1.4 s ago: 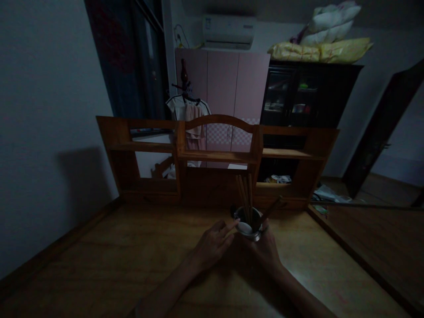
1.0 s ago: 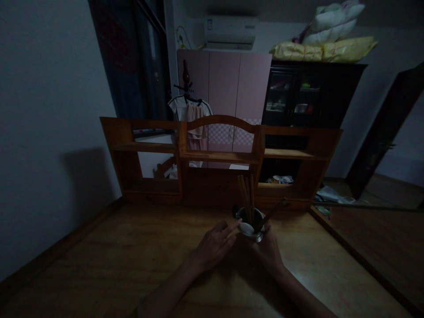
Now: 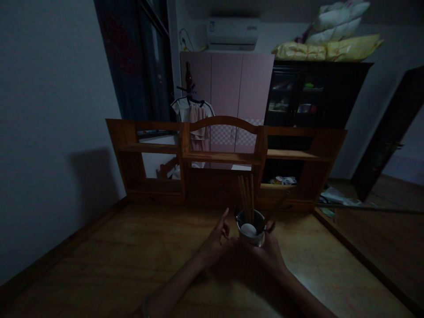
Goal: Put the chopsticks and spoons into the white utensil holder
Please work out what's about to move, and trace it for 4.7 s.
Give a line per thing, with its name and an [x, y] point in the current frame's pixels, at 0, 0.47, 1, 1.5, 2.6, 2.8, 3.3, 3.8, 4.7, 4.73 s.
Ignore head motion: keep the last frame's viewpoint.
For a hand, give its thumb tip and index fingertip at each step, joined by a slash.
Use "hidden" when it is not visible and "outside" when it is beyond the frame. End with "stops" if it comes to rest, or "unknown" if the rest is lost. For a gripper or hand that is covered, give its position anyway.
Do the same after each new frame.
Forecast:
white utensil holder: [251, 230] [246, 235] [246, 233] [246, 233] [245, 232] [244, 233] [244, 232] [244, 232] [242, 241] [242, 242]
bunch of wooden chopsticks and spoons: [248, 214] [243, 219] [244, 218] [244, 217] [242, 218] [242, 218] [241, 219] [242, 219] [232, 226] [231, 227]
left hand: [235, 237]/[226, 211] [238, 242]/[236, 222] [239, 239]/[239, 228] [239, 239]/[238, 229] [236, 239]/[238, 224] [236, 239]/[238, 223] [237, 239]/[238, 222] [236, 239]/[238, 225] [237, 245]/[235, 218] [237, 245]/[235, 217]
right hand: [245, 239]/[252, 221] [241, 247]/[241, 233] [241, 246]/[245, 227] [242, 245]/[249, 221] [241, 247]/[248, 220] [241, 246]/[248, 219] [241, 247]/[248, 221] [241, 247]/[249, 221] [241, 259]/[246, 223] [241, 259]/[246, 224]

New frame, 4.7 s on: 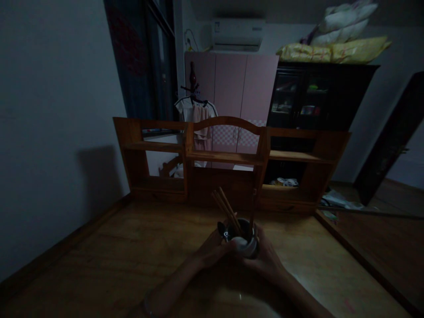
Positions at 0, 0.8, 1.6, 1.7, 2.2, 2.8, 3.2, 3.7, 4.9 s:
bunch of wooden chopsticks and spoons: [233, 225] [228, 226] [225, 226] [224, 226] [222, 225] [219, 222] [213, 221] hidden [205, 227]
left hand: [239, 243]/[237, 216] [238, 240]/[237, 215] [235, 233]/[236, 223] [235, 232]/[236, 222] [231, 226]/[233, 222] [221, 215]/[231, 218] [212, 212]/[214, 215] unknown

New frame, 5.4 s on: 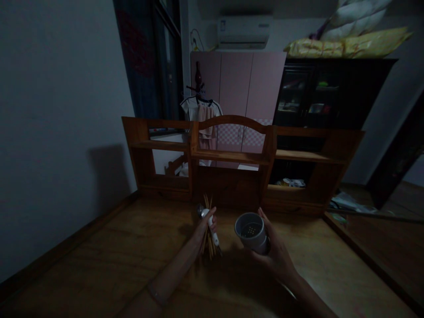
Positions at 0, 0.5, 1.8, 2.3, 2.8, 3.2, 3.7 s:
right hand: [251, 246]/[258, 216] [252, 246]/[258, 223] [253, 245]/[258, 222] [252, 245]/[257, 222] [252, 244]/[258, 221] [253, 243]/[260, 221] [254, 245]/[261, 225]

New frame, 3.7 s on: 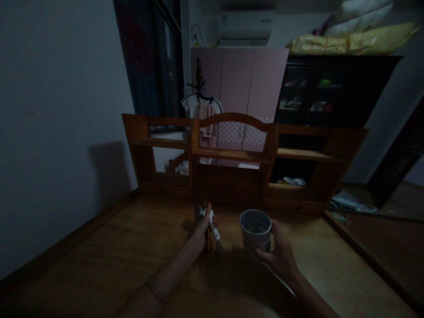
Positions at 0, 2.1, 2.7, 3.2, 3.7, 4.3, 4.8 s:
left hand: [212, 205]/[214, 215] [215, 207]/[216, 218] [214, 206]/[216, 215] [213, 205]/[216, 214] [210, 204]/[218, 215] stops
right hand: [254, 243]/[261, 224] [255, 238]/[267, 215] [255, 239]/[265, 215] stops

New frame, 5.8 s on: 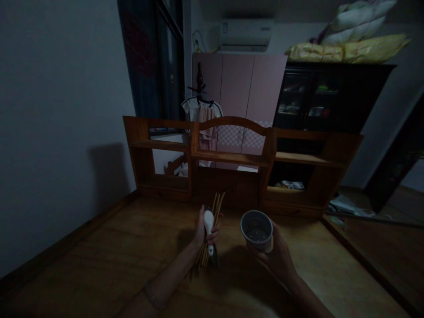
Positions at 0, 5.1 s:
white utensil holder: [257, 231] [183, 204]
bunch of wooden chopsticks and spoons: [210, 231] [135, 250]
right hand: [254, 245]/[263, 220] [176, 208]/[189, 194]

